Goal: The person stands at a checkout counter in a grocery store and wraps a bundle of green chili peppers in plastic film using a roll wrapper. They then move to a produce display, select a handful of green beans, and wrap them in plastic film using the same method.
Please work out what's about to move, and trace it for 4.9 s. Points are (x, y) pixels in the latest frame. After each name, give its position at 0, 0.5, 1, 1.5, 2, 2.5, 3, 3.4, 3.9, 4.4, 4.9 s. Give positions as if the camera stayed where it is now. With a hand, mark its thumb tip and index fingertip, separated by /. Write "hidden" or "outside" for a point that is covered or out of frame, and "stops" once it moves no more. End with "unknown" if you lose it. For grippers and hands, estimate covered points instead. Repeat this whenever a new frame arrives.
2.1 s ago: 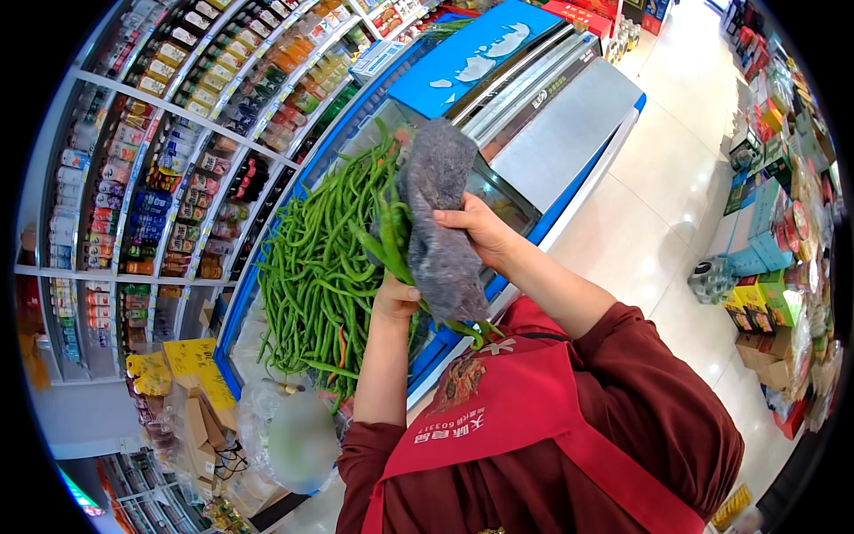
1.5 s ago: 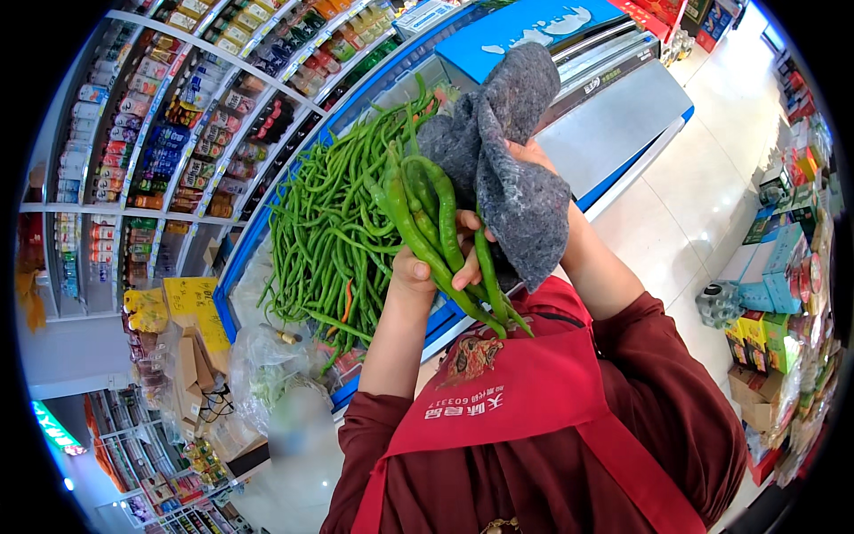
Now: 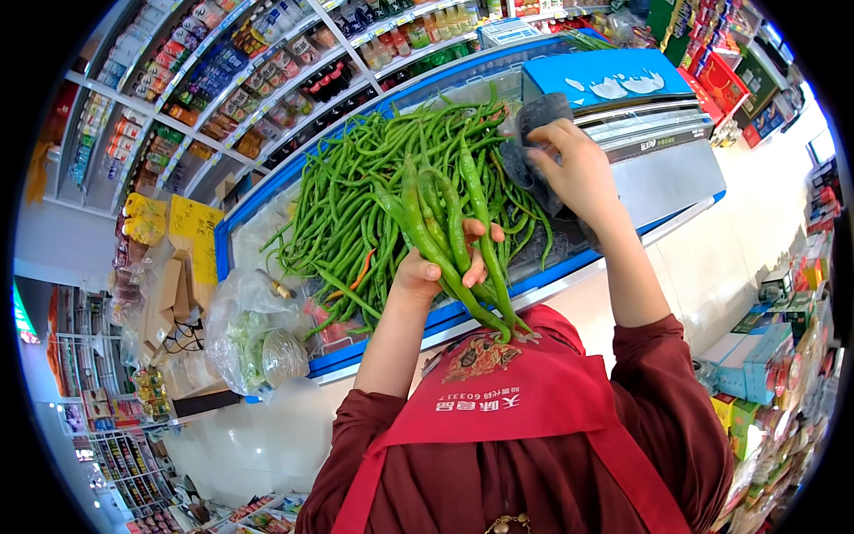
bunch of green chili peppers: (447, 240) (436, 253) (440, 252) (428, 260) (396, 285) (389, 304) (381, 323) (386, 318) (414, 292) (376, 287) (376, 315)
gray cloth: (536, 147) (519, 183) stops
long green chili pepper: hidden hidden hidden hidden hidden hidden (430, 224) (398, 233) (401, 279) hidden hidden
left hand: (431, 275)/(484, 224) (449, 284)/(472, 230) (459, 288)/(479, 236) (409, 265)/(428, 225) (379, 275)/(403, 255) (371, 303)/(388, 282) (331, 324)/(348, 301) (336, 310)/(358, 292) (349, 271)/(390, 247) (347, 280)/(374, 256) (331, 312)/(339, 293)
right hand: (539, 161)/(538, 143) (443, 236)/(448, 228) (447, 238)/(451, 234) (471, 254)/(466, 252) (433, 315)/(424, 296) (422, 334)/(420, 328) (458, 239)/(456, 228) (473, 247)/(461, 242) (374, 257)/(352, 260) (411, 311)/(388, 293) (466, 208)/(470, 201)

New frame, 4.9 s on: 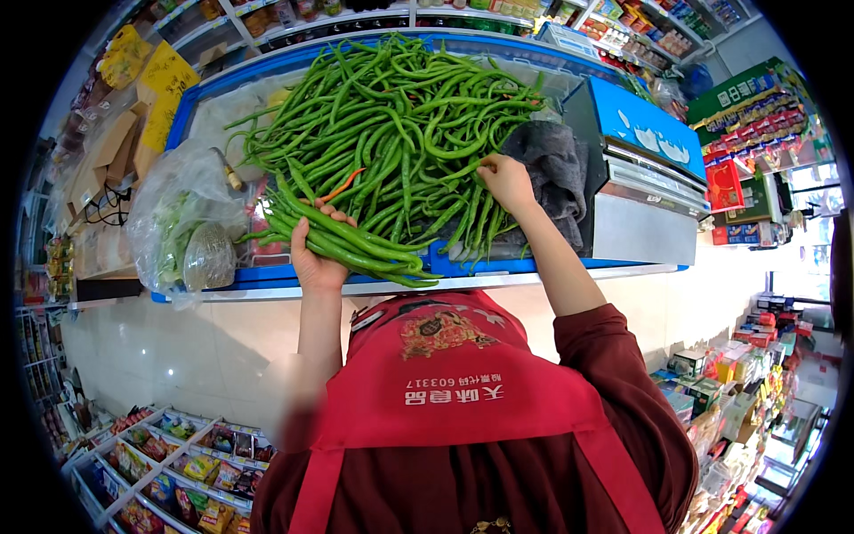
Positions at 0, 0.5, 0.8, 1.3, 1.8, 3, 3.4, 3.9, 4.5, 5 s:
bunch of green chili peppers: (352, 242) (344, 255) (376, 239) (378, 226) (363, 247) (336, 262) (345, 252) (338, 269) (346, 270) (333, 279)
long green chili pepper: (491, 158) (515, 182) (499, 176) (387, 215) hidden hidden hidden hidden hidden hidden
long green chili pepper: hidden hidden hidden hidden hidden (450, 188) (456, 189) (583, 164) (529, 164) (402, 138)
left hand: (303, 221)/(318, 202) (286, 240)/(316, 206) (330, 210)/(362, 190) (354, 207)/(379, 184) (313, 232)/(340, 200) (277, 250)/(307, 213) (291, 239)/(319, 204) (275, 254)/(305, 217) (284, 255)/(312, 221) (269, 266)/(294, 230)
right hand: (479, 170)/(484, 165) (524, 175)/(518, 170) (531, 239)/(520, 211) (435, 284)/(418, 240) (497, 182)/(505, 178) (551, 206)/(544, 213) (572, 208)/(556, 212) (585, 121)/(598, 127) (461, 164)/(471, 159) (446, 114)/(440, 112)

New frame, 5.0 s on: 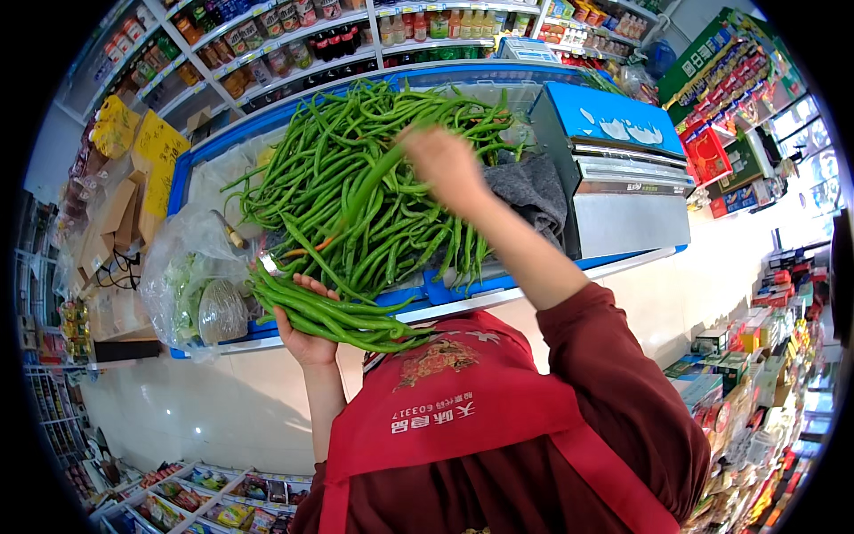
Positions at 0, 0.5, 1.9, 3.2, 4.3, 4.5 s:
bunch of green chili peppers: (334, 316) (338, 309) (337, 310) (354, 285) (329, 302) (329, 305)
long green chili pepper: (372, 180) (519, 178) (522, 200) stops
long green chili pepper: hidden hidden (493, 174) (373, 271) hidden hidden
left hand: (274, 310)/(294, 276) (278, 299)/(301, 264) (276, 300)/(300, 265) (298, 278)/(329, 240) (266, 302)/(287, 266) (264, 307)/(289, 266)
right hand: (408, 152)/(405, 150) (599, 133)/(581, 133) (582, 129)/(561, 130) (349, 237)/(351, 229) (484, 253)/(485, 244) (483, 244)/(482, 241)

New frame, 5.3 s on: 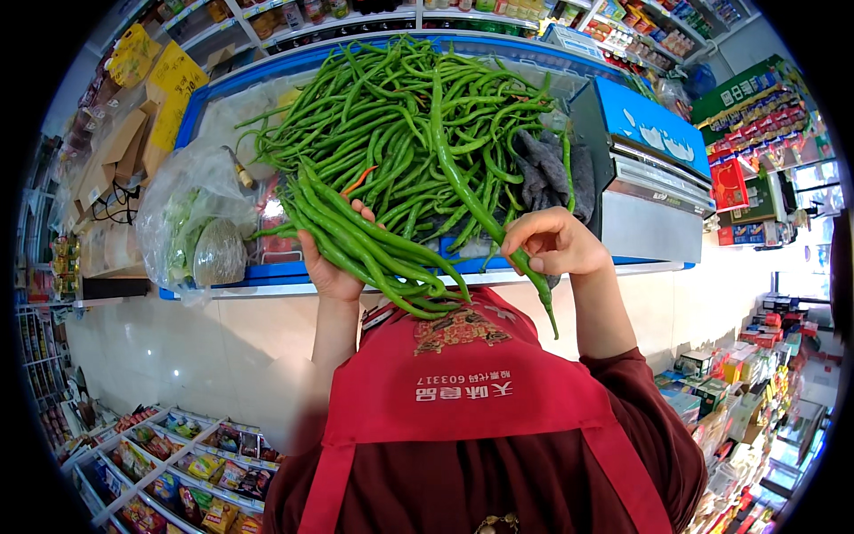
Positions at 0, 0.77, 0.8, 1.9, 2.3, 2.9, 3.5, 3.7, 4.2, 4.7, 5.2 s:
bunch of green chili peppers: (364, 244) (373, 241) (374, 238) (379, 236) (377, 241) (359, 232) (348, 254) (337, 260) (353, 251) (361, 243) (391, 246)
long green chili pepper: (474, 203) (520, 152) (529, 151) (401, 221) (402, 204) hidden hidden hidden hidden hidden hidden
long green chili pepper: hidden hidden hidden hidden hidden hidden (496, 198) (496, 200) (520, 174) (508, 156) (406, 252)
left hand: (294, 234)/(340, 195) (307, 227)/(353, 192) (309, 226)/(355, 191) (320, 217)/(361, 185) (311, 220)/(352, 186) (308, 230)/(352, 192) (276, 248)/(306, 209) (265, 260)/(291, 221) (273, 250)/(310, 208) (292, 238)/(336, 201) (305, 205)/(369, 172)
right hand: (533, 269)/(507, 253) (527, 183)/(516, 163) (524, 170)/(516, 152) (417, 257)/(420, 240) (425, 215)/(419, 223) (418, 254)/(417, 233) (485, 199)/(488, 207) (495, 205)/(498, 210) (530, 208)/(516, 201) (525, 199)/(510, 182) (377, 236)/(365, 231)

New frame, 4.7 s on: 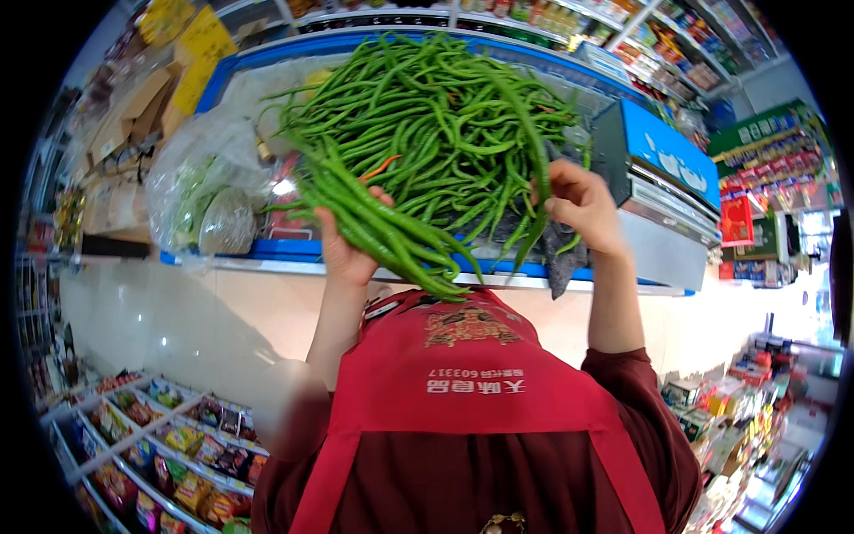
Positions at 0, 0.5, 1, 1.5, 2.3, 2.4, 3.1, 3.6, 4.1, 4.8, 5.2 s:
bunch of green chili peppers: (380, 227) (414, 232) (378, 197) (392, 193) (353, 234) (346, 236) (348, 231) (349, 233) (375, 230) (416, 218) (476, 210)
long green chili pepper: (538, 160) (428, 240) hidden hidden hidden hidden hidden hidden hidden hidden hidden
long green chili pepper: hidden hidden hidden hidden (514, 188) (513, 195) (565, 191) (558, 211) (581, 243) (478, 220) (525, 224)
left hand: (313, 212)/(360, 182) (331, 181)/(398, 158) (325, 191)/(391, 160) (352, 180)/(392, 166) (281, 223)/(309, 192) (277, 227)/(303, 196) (276, 222)/(302, 189) (276, 224)/(310, 191) (305, 208)/(344, 180) (339, 185)/(408, 160) (417, 168)/(465, 154)
right hand: (549, 204)/(537, 185) (404, 219)/(394, 212) (409, 229)/(390, 211) (427, 240)/(416, 222) (511, 204)/(515, 192) (520, 208)/(520, 198) (572, 188)/(565, 174) (624, 144)/(592, 125) (607, 121)/(563, 102) (435, 162)/(430, 169) (479, 184)/(472, 180)

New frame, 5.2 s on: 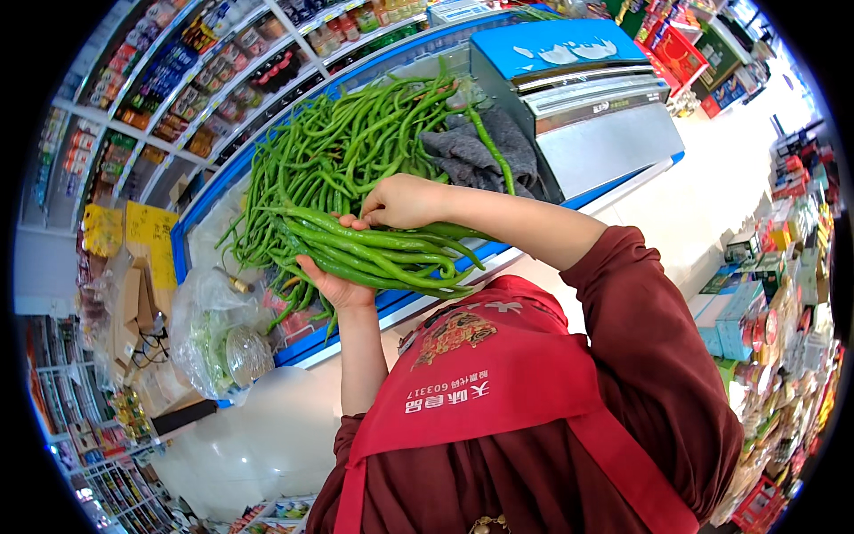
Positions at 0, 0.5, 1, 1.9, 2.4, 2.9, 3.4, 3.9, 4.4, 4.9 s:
bunch of green chili peppers: (371, 252) (403, 227) (379, 256) (408, 245) (393, 249) (380, 250) (344, 280) (349, 329) (312, 358) (275, 373)
gray cloth: (480, 154) (492, 181) (479, 165) (515, 200) stops
long green chili pepper: (430, 228) (458, 194) (429, 208) (429, 215) (429, 214) (433, 202) (393, 225) hidden hidden hidden
left hand: (298, 260)/(335, 215) (330, 239)/(352, 199) (302, 282)/(314, 237) (336, 257)/(360, 218) (325, 263)/(346, 221) (306, 277)/(325, 231) (272, 322)/(285, 277) (291, 379)/(289, 330) (271, 390)/(276, 347) (243, 399)/(247, 364)
right hand: (370, 224)/(369, 222) (463, 140)/(462, 149) (529, 197)/(532, 197) (445, 216)/(443, 208) (445, 203)/(451, 201) (459, 174)/(461, 181) (467, 155)/(472, 154) (430, 208)/(415, 194) (354, 214)/(356, 217) (335, 285)/(337, 267)

